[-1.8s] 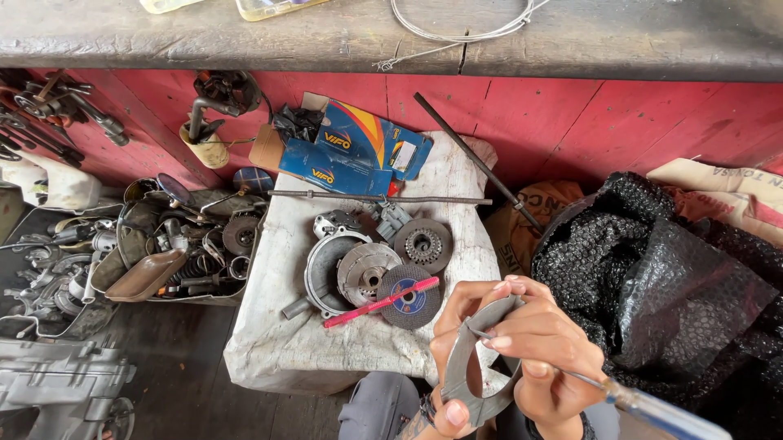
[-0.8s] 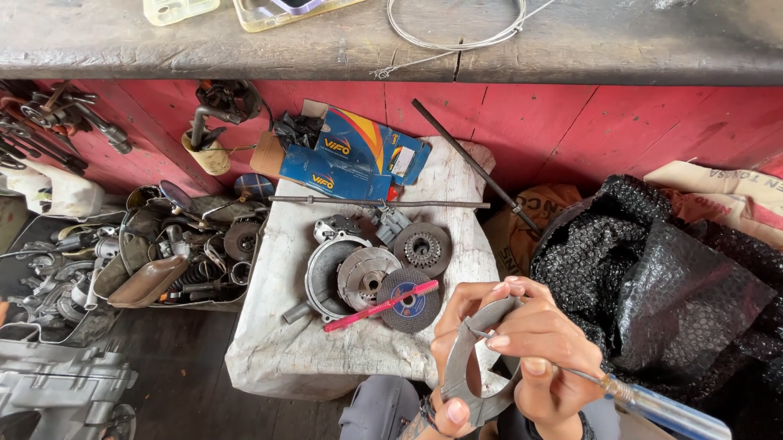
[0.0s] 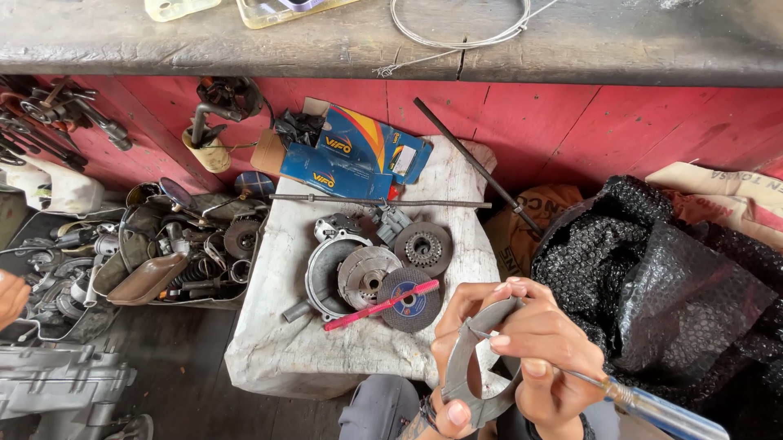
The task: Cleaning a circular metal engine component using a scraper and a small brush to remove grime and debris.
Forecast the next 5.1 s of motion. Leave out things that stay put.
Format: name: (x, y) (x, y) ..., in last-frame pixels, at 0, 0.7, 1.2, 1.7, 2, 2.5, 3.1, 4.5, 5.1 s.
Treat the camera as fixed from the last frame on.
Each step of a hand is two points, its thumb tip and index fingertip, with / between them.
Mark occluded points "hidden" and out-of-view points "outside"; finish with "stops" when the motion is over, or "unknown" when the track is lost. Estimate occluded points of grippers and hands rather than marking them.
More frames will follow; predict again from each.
flat grey metal ring plate: (485, 362) (483, 361) (482, 361) (479, 360) (479, 359) (479, 360) (479, 359) (478, 359) (469, 357)
screwdriver with clear blue handle: (607, 389) (606, 386) (601, 383) (598, 382) (597, 381) (607, 379) (604, 378) (607, 377) (601, 367)
left hand: (463, 402)/(509, 291) (464, 401)/(510, 290) (461, 400)/(508, 289) (456, 398)/(508, 289) (461, 401)/(506, 288) (460, 399)/(506, 289) (455, 399)/(503, 289) (462, 404)/(502, 290) (441, 398)/(490, 286)

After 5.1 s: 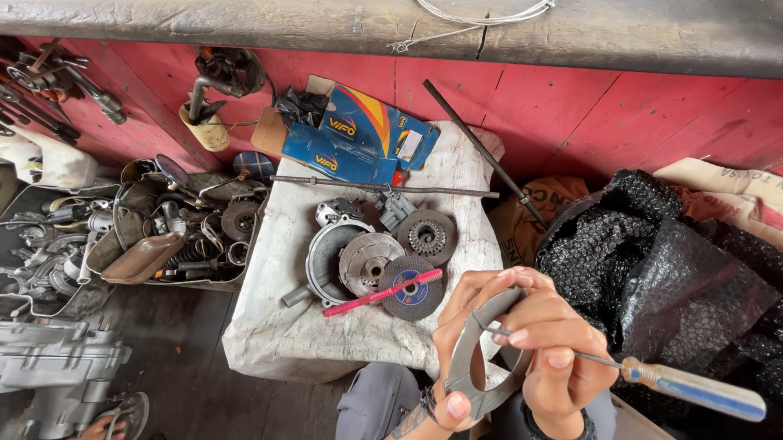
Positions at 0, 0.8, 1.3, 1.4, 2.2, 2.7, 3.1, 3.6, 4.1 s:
screwdriver with clear blue handle: (624, 368) (624, 369) (617, 365) (603, 366) (627, 355) (624, 359) stops
right hand: (561, 348)/(520, 343) (555, 352)/(507, 347) (555, 343)/(505, 341) (552, 345)/(503, 329) (556, 340)/(509, 353) (559, 344)/(509, 347) (564, 348)/(515, 346) stops

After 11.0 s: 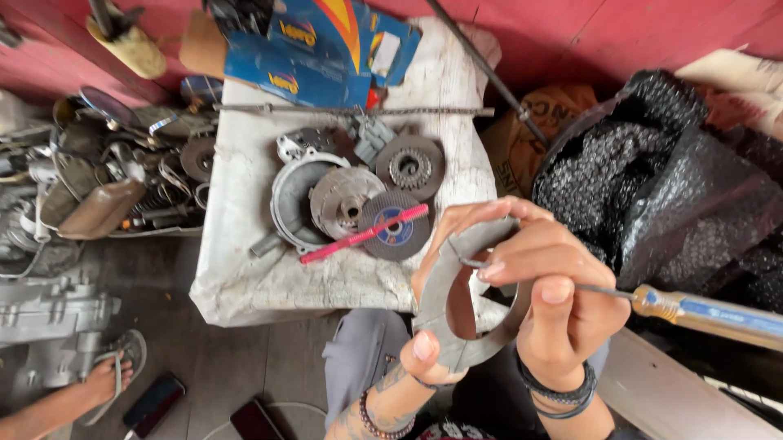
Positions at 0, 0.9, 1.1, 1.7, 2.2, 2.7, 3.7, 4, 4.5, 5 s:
flat grey metal ring plate: (472, 293) (467, 277) (471, 276) (492, 283) (489, 281) (492, 284) (520, 329) (517, 329) (483, 322) (433, 326)
screwdriver with clear blue handle: (636, 298) (589, 262) (591, 257) (627, 252) (632, 254) (638, 255) (377, 217) (351, 245) (337, 262) (337, 262)
pink toothbrush: (366, 235) (366, 235) (366, 235) (366, 235) (366, 235) (366, 235) (366, 235) (366, 235) (365, 252) (462, 206)
left hand: outside/(431, 425) (444, 319)/(515, 223) (435, 286)/(511, 201) (462, 304)/(535, 227) (458, 301)/(529, 211) (463, 306)/(532, 212) (485, 385)/(576, 259) (490, 383)/(573, 261) (444, 376)/(559, 256) (360, 371)/(509, 253)
right hand: (557, 281)/(497, 284) (537, 247)/(496, 253) (538, 241)/(502, 239) (579, 238)/(525, 248) (584, 243)/(531, 250) (586, 246)/(533, 258) (375, 248)/(408, 264) (364, 266)/(393, 272) (372, 251)/(376, 243) (485, 218)/(473, 203)

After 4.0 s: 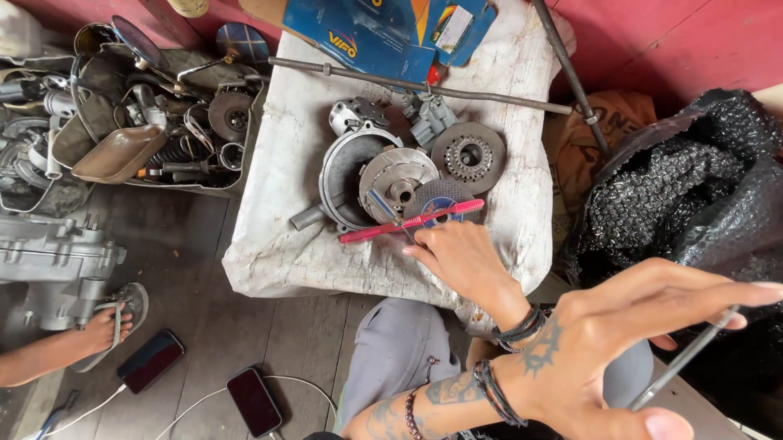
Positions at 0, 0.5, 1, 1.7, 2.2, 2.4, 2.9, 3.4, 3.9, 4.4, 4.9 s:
flat grey metal ring plate: (685, 357) (658, 346) (611, 343) (679, 288) (678, 302) (683, 293) (716, 298) (666, 297) (678, 301) (681, 301) (658, 296)
screwdriver with clear blue handle: (396, 222) (380, 238) stops
pink toothbrush: (412, 222) (410, 232) (539, 202) (661, 264) (661, 262) (640, 282) (652, 280) (638, 306) (641, 299) (642, 297) (633, 306)
left hand: (676, 420)/(750, 288) (644, 408)/(750, 282) (550, 390)/(689, 269) (707, 378)/(652, 196) (704, 379)/(668, 217) (727, 378)/(671, 208) (763, 369)/(710, 224) (692, 336)/(674, 215) (702, 338)/(688, 226) (708, 339)/(694, 230) (677, 317)/(677, 220)
right hand: (407, 248)/(435, 258) (416, 232)/(420, 225) (561, 218)/(548, 200) (680, 263)/(662, 243) (660, 258)/(655, 241) (632, 272)/(631, 264) (651, 269)/(636, 262) (629, 286)/(621, 284) (633, 280)/(621, 277) (636, 275)/(625, 275) (623, 283)/(611, 280)

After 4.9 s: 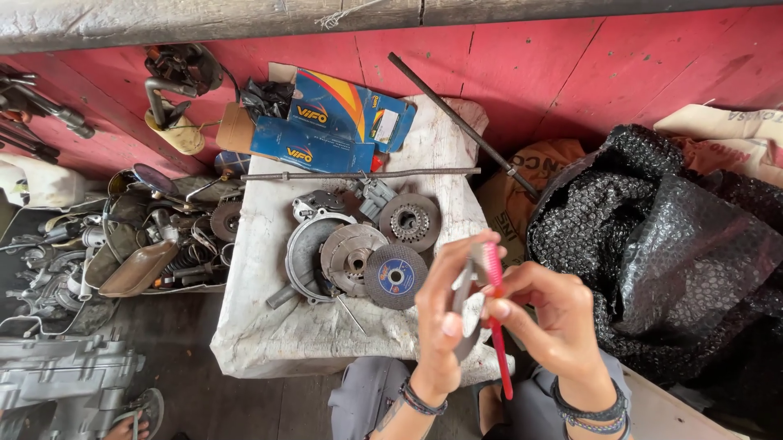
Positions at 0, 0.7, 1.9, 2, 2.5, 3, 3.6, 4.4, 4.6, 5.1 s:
flat grey metal ring plate: (469, 306) (472, 306) (462, 307) (458, 305) (451, 304) (461, 305) (460, 304) (467, 306) (466, 305) (477, 310)
pink toothbrush: (498, 320) (507, 314) (504, 291) (502, 293) (496, 294) (493, 295) (498, 323) (500, 291) (497, 295) (507, 331)
left hand: (451, 316)/(493, 247) (453, 321)/(493, 248) (435, 323)/(479, 241) (431, 322)/(475, 240) (422, 324)/(470, 241) (421, 317)/(477, 240) (420, 308)/(482, 240) (430, 312)/(494, 246) (430, 310)/(492, 247) (455, 326)/(502, 247)
right hand: (489, 303)/(491, 303) (498, 292)/(500, 292) (498, 287)/(497, 266) (494, 289)/(494, 269) (490, 291)/(489, 274) (493, 295)/(491, 278) (479, 325)/(483, 309) (497, 293)/(501, 284) (492, 296)/(500, 287) (506, 292)/(518, 261)

